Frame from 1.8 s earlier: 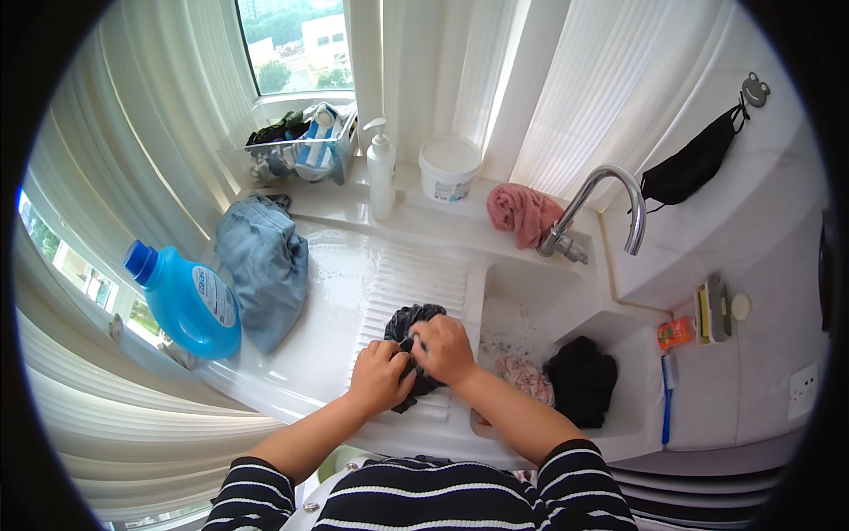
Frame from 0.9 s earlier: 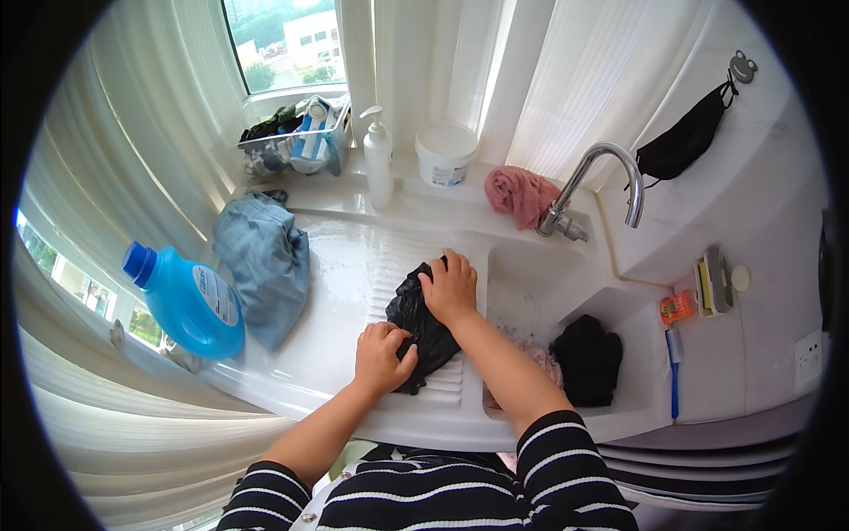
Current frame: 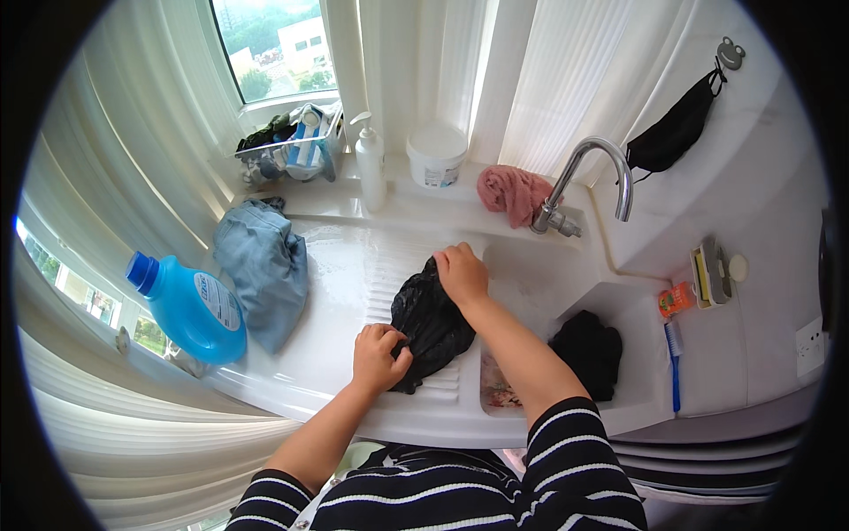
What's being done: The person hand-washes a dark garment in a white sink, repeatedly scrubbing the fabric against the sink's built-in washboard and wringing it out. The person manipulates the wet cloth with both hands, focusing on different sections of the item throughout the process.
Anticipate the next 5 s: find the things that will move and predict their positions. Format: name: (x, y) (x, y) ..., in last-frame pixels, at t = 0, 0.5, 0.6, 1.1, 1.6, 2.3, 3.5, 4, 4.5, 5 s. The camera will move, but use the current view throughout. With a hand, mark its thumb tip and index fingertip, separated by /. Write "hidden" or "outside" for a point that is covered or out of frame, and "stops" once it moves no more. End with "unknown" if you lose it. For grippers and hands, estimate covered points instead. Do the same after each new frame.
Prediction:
wet black garment: (430, 323) (429, 310) (426, 315) (415, 313) (405, 323) (405, 330) (415, 329) (416, 339) (424, 307) (426, 321)
left hand: (403, 347)/(402, 339) (392, 345)/(388, 340) (370, 336)/(367, 336) (410, 351)/(403, 336) (416, 363)/(412, 342) (412, 365)/(413, 341) (402, 366)/(408, 345) (401, 363)/(405, 344) (390, 332)/(389, 307) (419, 382)/(423, 353)
right hand: (434, 256)/(442, 262) (453, 214)/(456, 213) (470, 203)/(471, 201) (448, 283)/(460, 269) (420, 284)/(428, 283) (406, 339)/(414, 338) (413, 290)/(421, 287) (391, 325)/(402, 324) (444, 253)/(447, 255) (428, 276)/(435, 278)

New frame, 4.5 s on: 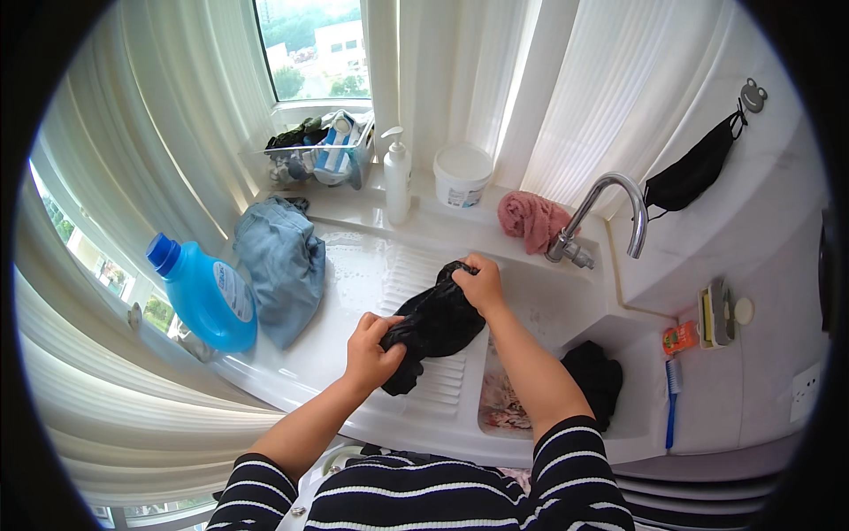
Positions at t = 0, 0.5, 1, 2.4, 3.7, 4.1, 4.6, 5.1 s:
wet black garment: (434, 323) (433, 336) (434, 334) (435, 352) (424, 349) (431, 350) (431, 347) (433, 321)
left hand: (398, 343)/(400, 319) (420, 393)/(428, 366) (417, 387)/(422, 368) (456, 353)/(434, 347) (426, 372)/(423, 357) (425, 369)/(424, 355) (413, 315)/(399, 283) (403, 306)/(407, 299)
right hand: (458, 273)/(461, 275) (441, 292)/(447, 295) (413, 337)/(424, 339) (446, 385)/(458, 375) (408, 348)/(424, 334) (412, 352)/(412, 328) (415, 363)/(428, 343) (457, 325)/(459, 304)

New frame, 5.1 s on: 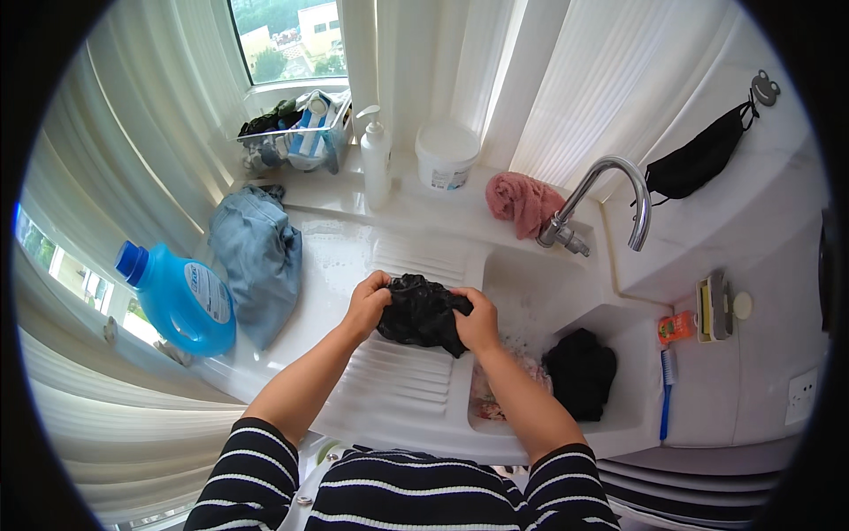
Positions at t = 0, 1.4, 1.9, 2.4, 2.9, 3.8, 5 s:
wet black garment: (422, 313) (423, 309) (423, 304) (417, 310) (414, 310) (419, 325) (418, 331)
left hand: (389, 298)/(394, 290) (425, 278)/(403, 265) (436, 284)/(413, 275) (423, 294)/(401, 268) (422, 281)/(400, 276) (417, 303)/(406, 303) (422, 311)/(413, 307)
right hand: (448, 317)/(449, 294) (428, 300)/(444, 269) (429, 301)/(442, 280) (421, 320)/(444, 281) (421, 315)/(431, 289) (424, 330)/(434, 314) (413, 327)/(425, 299)

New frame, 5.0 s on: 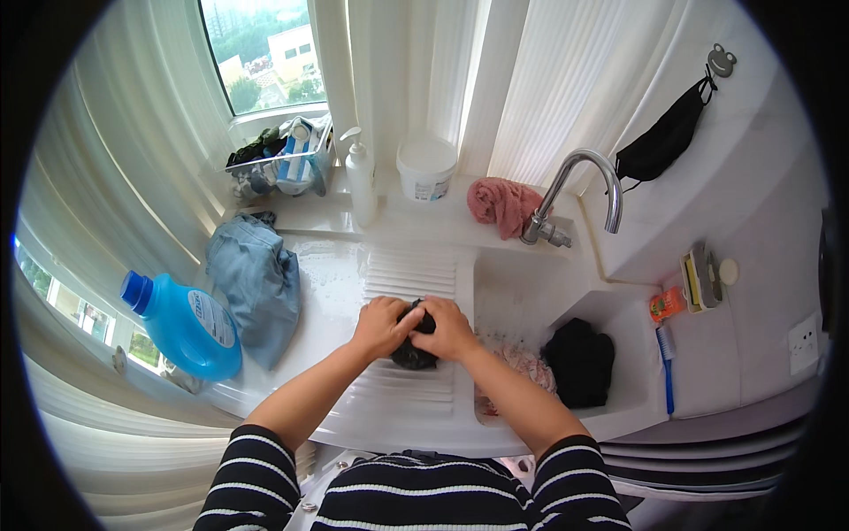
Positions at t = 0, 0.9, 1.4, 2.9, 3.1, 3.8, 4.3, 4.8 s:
wet black garment: (415, 337) (407, 311) (407, 319) (410, 335) (410, 335) (417, 377) stops
left hand: (417, 317)/(408, 314) (405, 283)/(383, 273) (405, 292)/(390, 287) (409, 336)/(392, 327) (408, 335)/(390, 316) (424, 408)/(404, 388) (424, 400)/(406, 381) (417, 398)/(403, 384)
right hand: (410, 333)/(418, 306) (408, 314)/(425, 276) (406, 315)/(420, 287) (417, 338)/(420, 312) (415, 348)/(423, 319) (424, 406)/(427, 381) (423, 411)/(425, 382) (427, 407)/(431, 386)

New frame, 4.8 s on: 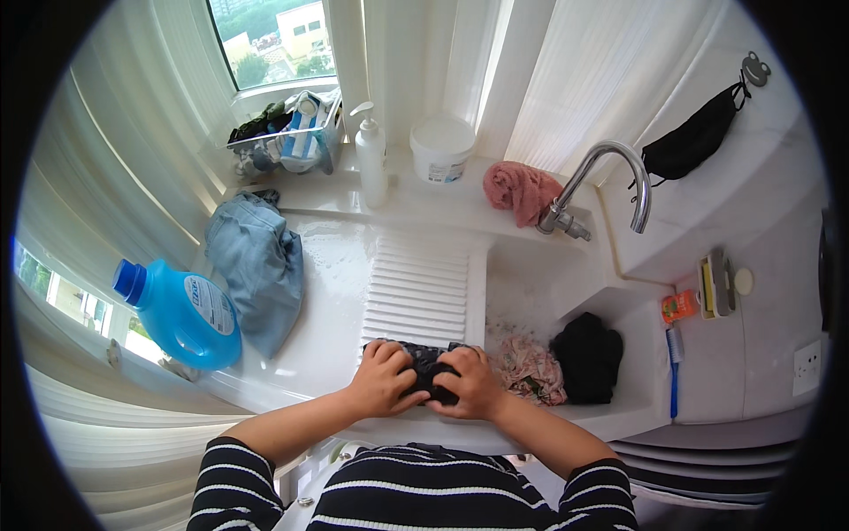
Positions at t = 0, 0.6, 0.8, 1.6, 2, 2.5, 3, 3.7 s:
wet black garment: (426, 372) (429, 364) (422, 297) (419, 297) (409, 314) (419, 312) (417, 331) (421, 291)
left hand: (424, 389)/(409, 374) (426, 383)/(410, 367) (419, 279)/(404, 271) (371, 257)/(392, 261) (418, 276)/(400, 258) (436, 295)/(418, 292) (431, 360)/(427, 336) (413, 261)/(392, 249)
right hand: (433, 398)/(439, 376) (432, 393)/(435, 370) (424, 304)/(440, 274) (458, 304)/(460, 306) (410, 311)/(432, 272) (421, 302)/(431, 289) (434, 365)/(432, 335) (427, 290)/(439, 270)

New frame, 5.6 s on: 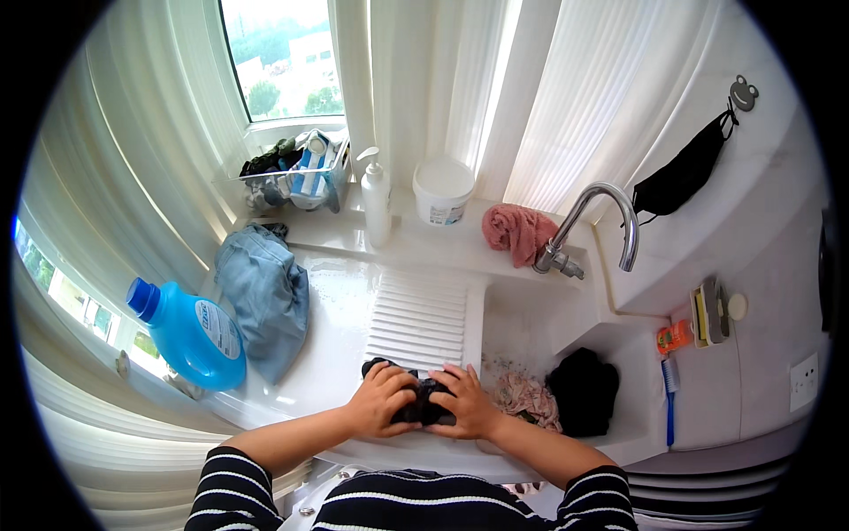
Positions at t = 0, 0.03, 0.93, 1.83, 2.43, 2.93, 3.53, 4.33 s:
wet black garment: (422, 397) (419, 399) (423, 343) (422, 348) (421, 334) (419, 348) (424, 337) (417, 371)
left hand: (417, 417)/(413, 391) (411, 431)/(410, 406) (426, 327)/(416, 309) (426, 332)/(417, 321) (419, 306)/(405, 300) (421, 339)/(413, 330) (423, 309)/(408, 312) (422, 389)/(409, 374)
right hand: (429, 418)/(430, 388) (431, 426)/(430, 400) (422, 343)/(434, 320) (422, 347)/(433, 331) (424, 317)/(438, 307) (423, 358)/(431, 343) (428, 334)/(439, 313) (426, 392)/(431, 368)

